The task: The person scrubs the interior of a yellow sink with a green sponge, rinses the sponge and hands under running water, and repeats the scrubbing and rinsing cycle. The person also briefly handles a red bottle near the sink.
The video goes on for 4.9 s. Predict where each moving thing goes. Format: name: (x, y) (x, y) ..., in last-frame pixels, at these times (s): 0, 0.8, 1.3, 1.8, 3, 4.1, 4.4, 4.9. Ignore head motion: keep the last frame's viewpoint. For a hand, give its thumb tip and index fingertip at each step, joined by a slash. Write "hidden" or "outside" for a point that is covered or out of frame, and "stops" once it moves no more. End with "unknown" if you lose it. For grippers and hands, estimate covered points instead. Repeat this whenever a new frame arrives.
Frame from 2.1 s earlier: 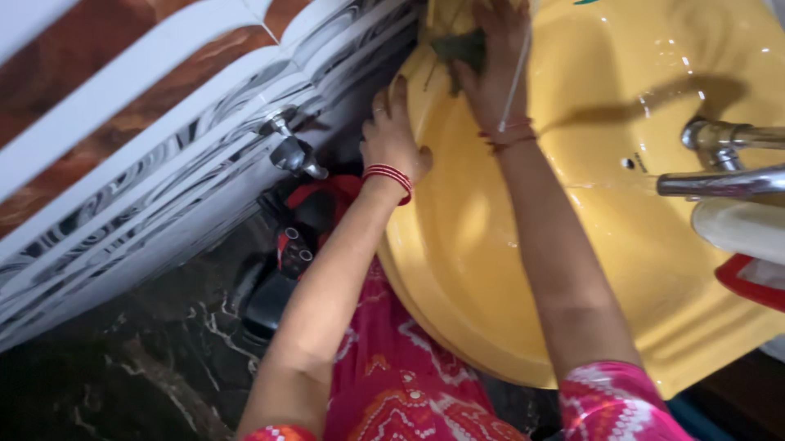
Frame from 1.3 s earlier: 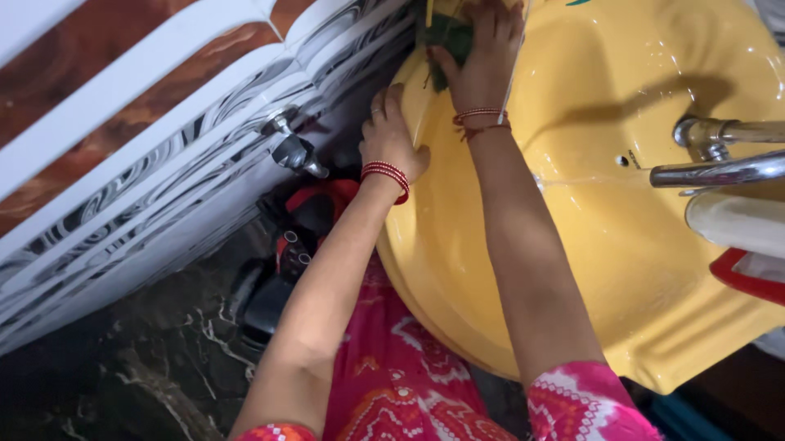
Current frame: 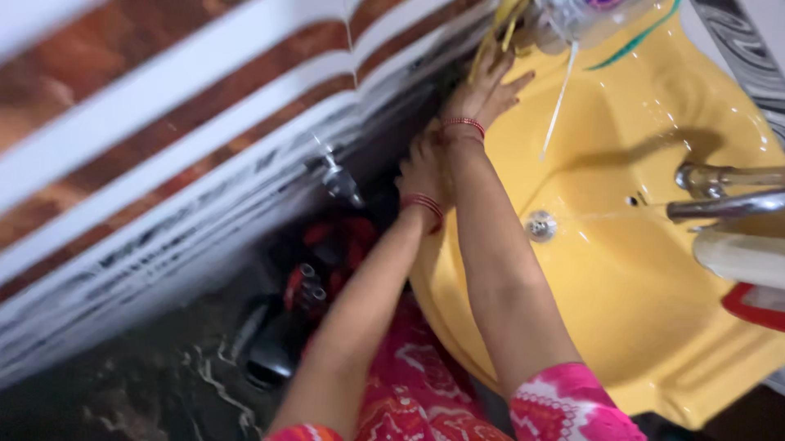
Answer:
green scrub sponge: hidden (529, 212) (611, 376) (599, 309) (586, 285) (606, 302) (612, 322) (600, 341)
left hand: (459, 183)/(428, 126) (464, 224)/(406, 184) (536, 342)/(533, 284) (547, 318)/(550, 277) (533, 317)/(549, 278) (536, 326)/(558, 287) (537, 328)/(557, 286) (528, 350)/(537, 302)
right hand: (480, 75)/(499, 29) (532, 207)/(540, 194) (617, 375)/(631, 360) (597, 300)/(631, 308) (596, 281)/(674, 280) (600, 293)/(680, 318) (611, 318)/(664, 313) (599, 338)/(655, 343)

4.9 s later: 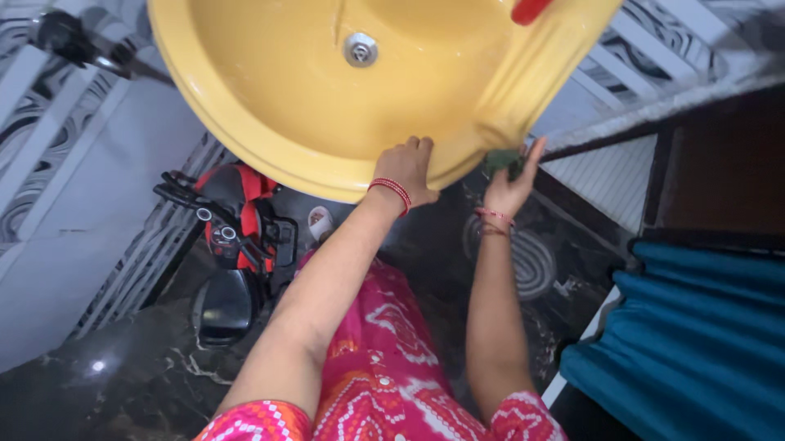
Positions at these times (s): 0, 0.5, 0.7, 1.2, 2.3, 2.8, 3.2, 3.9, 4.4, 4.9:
green scrub sponge: (503, 162) (382, 173) (335, 177) (354, 82) hidden hidden hidden hidden hidden hidden
left hand: (435, 196)/(424, 149) (362, 200)/(320, 171) (302, 152)/(284, 143) (294, 133)/(271, 97) outside outside outside outside outside outside
right hand: (502, 160)/(545, 137) (441, 152)/(445, 153) (342, 181)/(338, 177) (356, 81)/(358, 76) (384, 10)/(361, 0) outside outside/(359, 2) (385, 12)/outside outside (410, 21)/outside

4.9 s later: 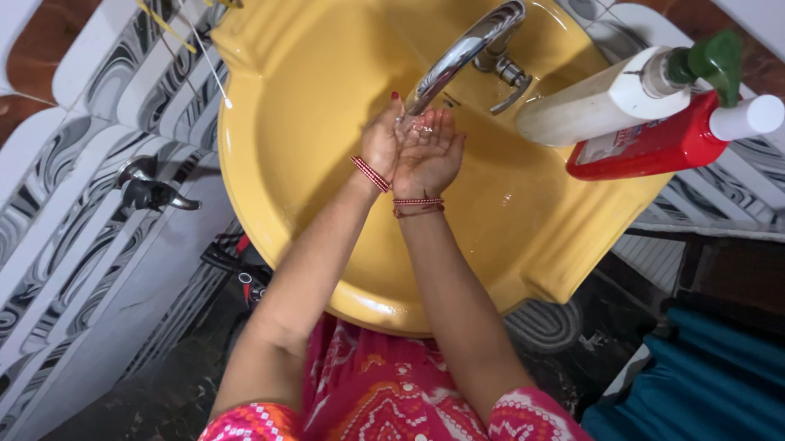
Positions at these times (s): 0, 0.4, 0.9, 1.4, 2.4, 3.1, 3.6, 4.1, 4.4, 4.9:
left hand: (393, 97)/(418, 105) (386, 107)/(408, 109) (488, 95)/(487, 77) (376, 102)/(404, 104) (371, 112)/(400, 105) (371, 147)/(397, 140) (527, 61)/(545, 40) (370, 102)/(399, 102) (372, 102)/(406, 102) (372, 111)/(399, 105)
right hand: (466, 134)/(446, 116) (457, 132)/(435, 116) (517, 115)/(493, 87) (454, 123)/(429, 105) (445, 128)/(421, 118) (439, 157)/(416, 147) (634, 71)/(619, 18) (442, 121)/(415, 103) (440, 122)/(415, 113) (441, 122)/(416, 120)

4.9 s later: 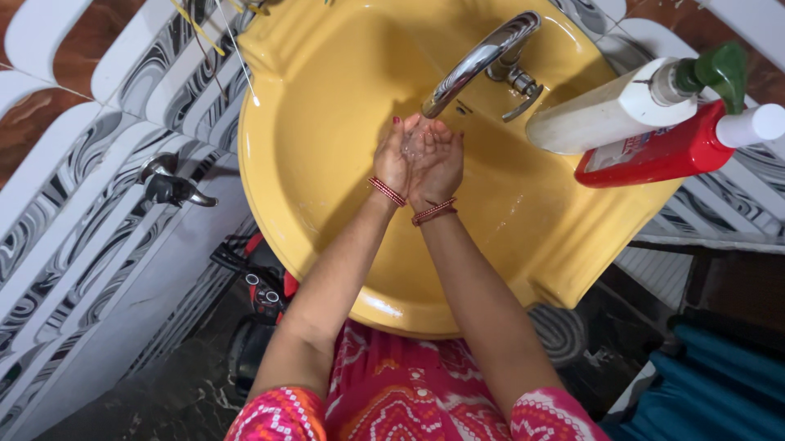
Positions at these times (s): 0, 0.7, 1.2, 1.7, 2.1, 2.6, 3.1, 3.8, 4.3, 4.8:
left hand: (394, 119)/(421, 114) (397, 120)/(422, 115) (381, 168)/(408, 162) (396, 20)/(414, 9) (396, 100)/(422, 103) (396, 103)/(419, 102) (394, 113)/(418, 110) (370, 170)/(389, 161) outside (386, 106)/(410, 100)
right hand: (462, 132)/(438, 129) (462, 135)/(440, 127) (437, 174)/(416, 174) (438, 59)/(425, 49) (448, 123)/(435, 117) (459, 120)/(439, 114) (456, 125)/(435, 121) (425, 173)/(405, 172) outside (457, 117)/(435, 106)

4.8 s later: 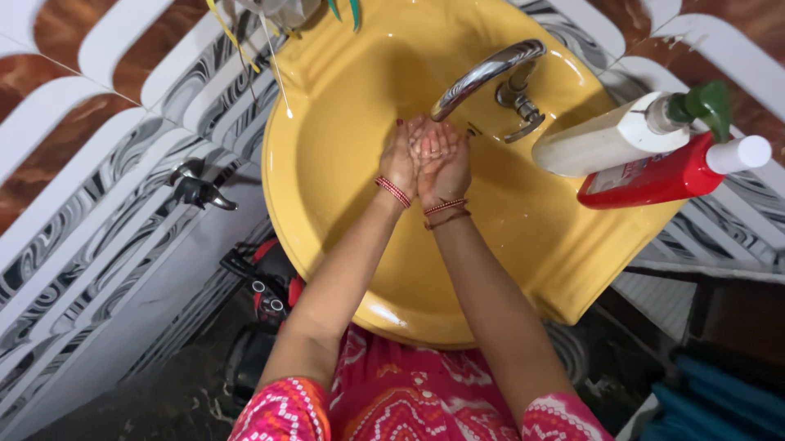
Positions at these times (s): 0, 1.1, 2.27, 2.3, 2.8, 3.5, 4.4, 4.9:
white bottle with green pump: (619, 134) (619, 134) (619, 134) (619, 134) (619, 134) (619, 134) (419, 68) outside
red bottle with white cap: (660, 175) (660, 175) (660, 175) (660, 175) (660, 175) (660, 175) (662, 183) (585, 207)
left hand: (401, 123)/(424, 119) (424, 82)/(451, 81) (472, 187)/(480, 177) (478, 188)/(487, 177) (402, 94)/(415, 105) (554, 165)/(529, 113) (449, 101)/(392, 28) outside
right hand: (467, 135)/(447, 125) (479, 112)/(467, 107) (480, 184)/(469, 168) (484, 184)/(472, 166) (438, 167)/(422, 147) (492, 193)/(502, 178) (598, 181)/(676, 209) (532, 208)/(554, 190)

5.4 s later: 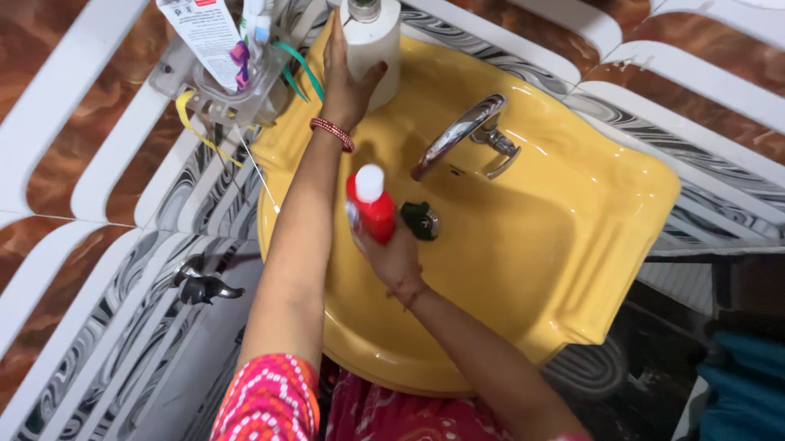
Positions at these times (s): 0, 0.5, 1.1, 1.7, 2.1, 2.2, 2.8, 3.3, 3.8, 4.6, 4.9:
white bottle with green pump: (372, 49) (389, 43) (389, 43) (389, 43) hidden hidden hidden hidden hidden hidden hidden
red bottle with white cap: (372, 206) (440, 66) (441, 51) (401, 113) (401, 113) (401, 113) (401, 113) (401, 113) hidden hidden hidden
left hand: (383, 70)/(335, 11) (375, 146)/(370, 117) (429, 108)/(409, 85) (392, 167)/(412, 173) (385, 181)/(407, 175) (385, 182)/(407, 175) (346, 177)/(359, 168) (387, 176)/(413, 174) (400, 176)/(425, 169) (388, 182)/(412, 173) (278, 239)/(301, 218)
right hand: (358, 228)/(376, 204) (410, 82)/(443, 76) (412, 91)/(450, 74) (440, 178)/(417, 175) (450, 187)/(424, 178) (450, 186)/(425, 178) (381, 168)/(361, 164) (453, 178)/(436, 176) (471, 178)/(445, 168) (449, 185)/(427, 180) (341, 213)/(317, 222)

